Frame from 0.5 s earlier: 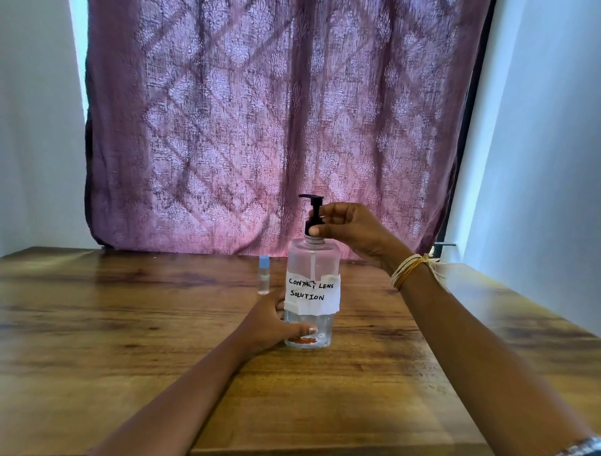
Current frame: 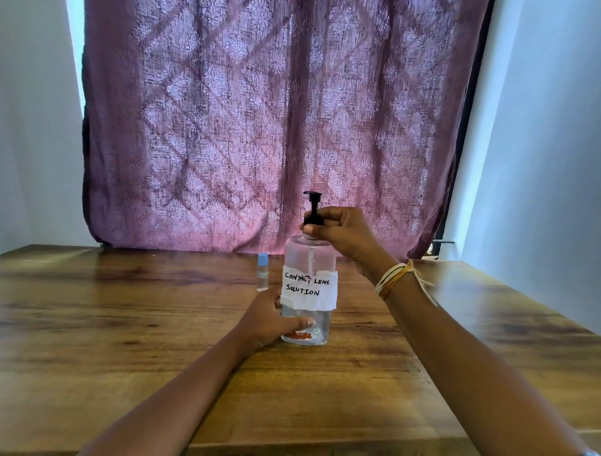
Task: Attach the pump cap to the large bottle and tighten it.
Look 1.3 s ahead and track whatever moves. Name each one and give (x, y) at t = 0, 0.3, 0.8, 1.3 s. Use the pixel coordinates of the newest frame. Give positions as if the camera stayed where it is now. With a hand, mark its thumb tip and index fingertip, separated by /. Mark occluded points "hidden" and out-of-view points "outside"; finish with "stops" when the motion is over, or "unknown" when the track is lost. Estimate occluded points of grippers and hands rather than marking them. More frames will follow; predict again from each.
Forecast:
large clear labeled bottle: (309, 288) (311, 286) (320, 270) (317, 251)
black pump cap: (314, 211) (314, 213) (325, 207) (321, 198)
left hand: (313, 325)/(304, 296) (314, 328)/(305, 290) (301, 330)/(289, 298) (299, 322)/(291, 306)
right hand: (305, 233)/(307, 219) (310, 284)/(326, 240) (322, 291)/(318, 271) (316, 269)/(322, 250)

